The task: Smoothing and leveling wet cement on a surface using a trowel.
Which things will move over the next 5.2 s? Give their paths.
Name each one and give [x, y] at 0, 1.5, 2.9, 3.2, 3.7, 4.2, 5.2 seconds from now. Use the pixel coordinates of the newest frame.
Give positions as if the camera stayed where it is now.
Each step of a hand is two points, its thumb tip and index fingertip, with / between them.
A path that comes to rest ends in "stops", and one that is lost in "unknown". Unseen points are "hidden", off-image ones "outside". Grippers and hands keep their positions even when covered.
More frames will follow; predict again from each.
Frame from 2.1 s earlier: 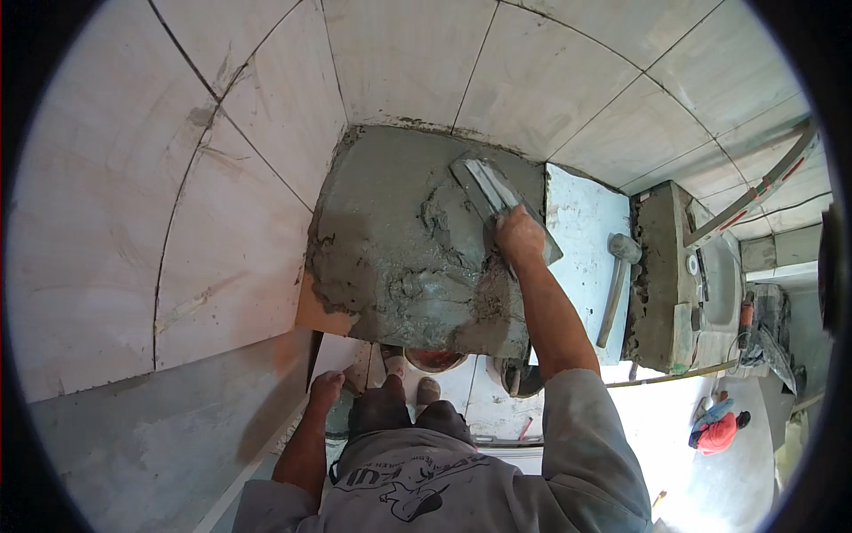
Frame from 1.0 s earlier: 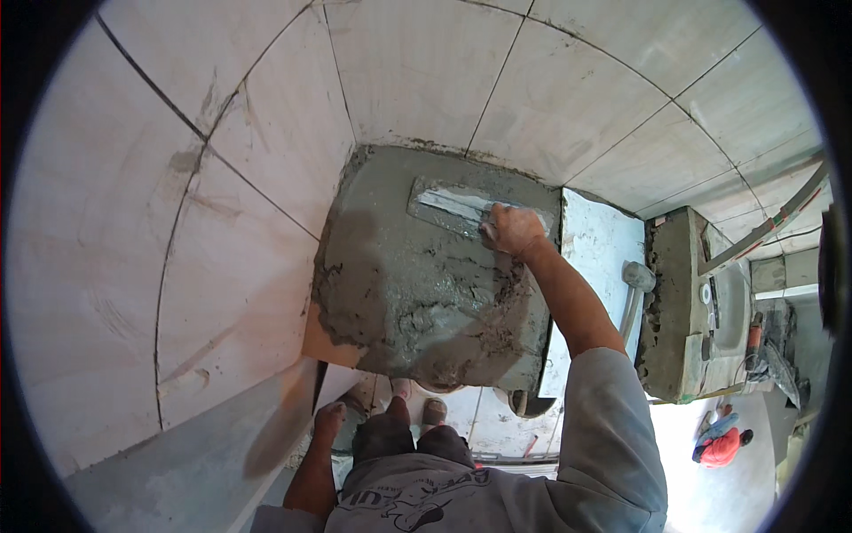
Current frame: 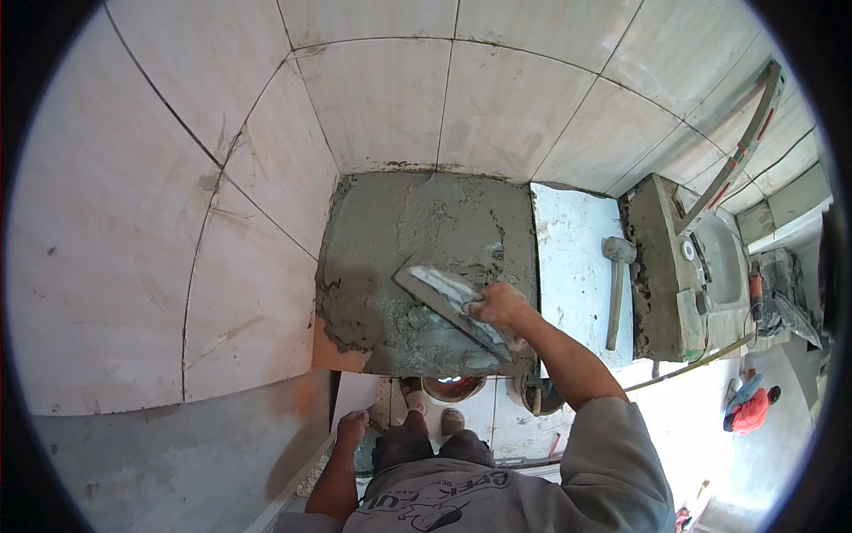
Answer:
long rectangular plastering trowel: [457, 305] [451, 202] [405, 306] [430, 324] [475, 258] [502, 253] [485, 265]
left hand: [364, 412]/[368, 413] [354, 402]/[358, 406] [365, 432]/[368, 435] [363, 416]/[365, 420] [366, 411]/[369, 413] [358, 413]/[361, 415] [355, 426]/[358, 429]
right hand: [469, 309]/[485, 300] [458, 198]/[472, 191] [404, 299]/[425, 301] [424, 341]/[446, 328] [474, 263]/[487, 261] [501, 251]/[510, 258] [478, 275]/[488, 271]

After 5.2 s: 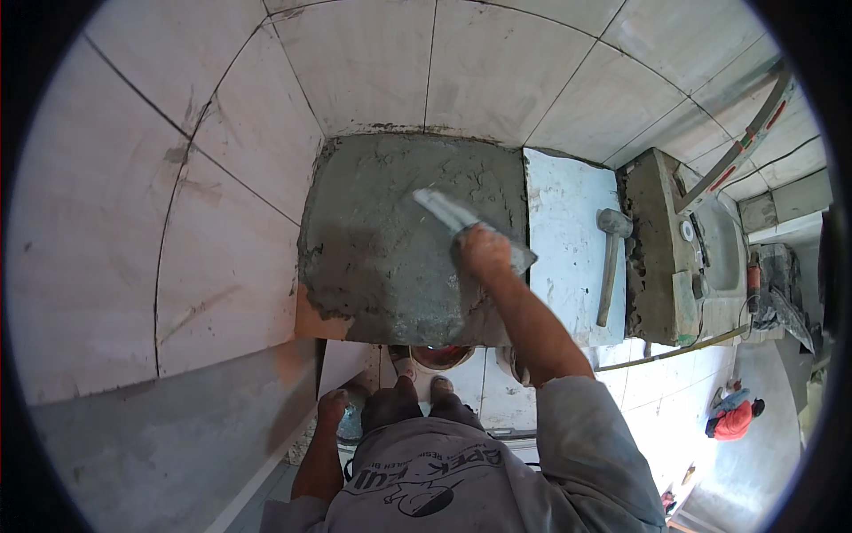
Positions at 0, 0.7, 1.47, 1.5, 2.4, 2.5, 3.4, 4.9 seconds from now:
long rectangular plastering trowel: [474, 231] [497, 203] [499, 216] [501, 215] [507, 205] [507, 203] [439, 199] [411, 184]
left hand: [343, 393]/[346, 396] [344, 367]/[346, 368] [354, 362]/[352, 356] [354, 366]/[352, 361] [363, 364]/[361, 364] [362, 366]/[361, 365] [345, 374]/[347, 375] [352, 408]/[355, 410]
right hand: [467, 241]/[478, 238] [500, 202]/[505, 208] [505, 216]/[515, 236] [505, 214]/[515, 232] [509, 200]/[519, 216] [507, 201]/[517, 215] [440, 196]/[452, 203] [416, 176]/[432, 174]

